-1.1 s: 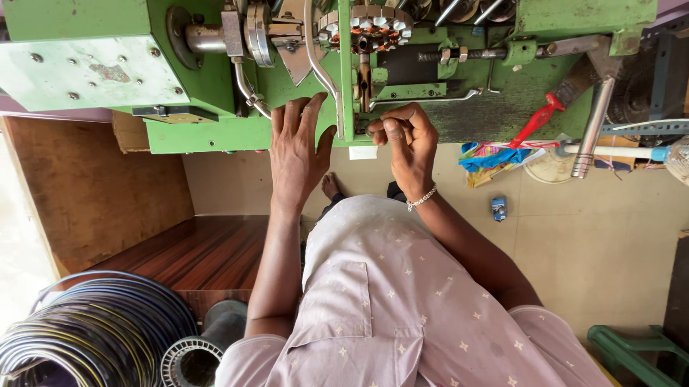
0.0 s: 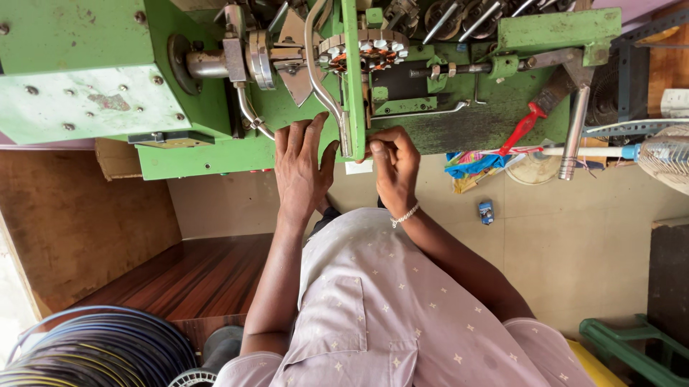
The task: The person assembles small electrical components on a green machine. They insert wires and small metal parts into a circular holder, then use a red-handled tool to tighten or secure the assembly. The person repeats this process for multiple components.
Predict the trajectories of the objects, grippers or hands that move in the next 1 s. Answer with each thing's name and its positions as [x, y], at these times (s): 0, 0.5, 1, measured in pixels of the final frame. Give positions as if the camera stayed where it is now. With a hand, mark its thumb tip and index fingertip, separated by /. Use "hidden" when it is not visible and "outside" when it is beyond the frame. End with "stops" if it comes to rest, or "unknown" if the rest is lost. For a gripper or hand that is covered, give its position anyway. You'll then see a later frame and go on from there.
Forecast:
thin copper wire: [364, 157] [363, 158] [390, 131]
right hand: [374, 146]/[372, 144] [371, 145]/[372, 144] [419, 115]/[413, 114]

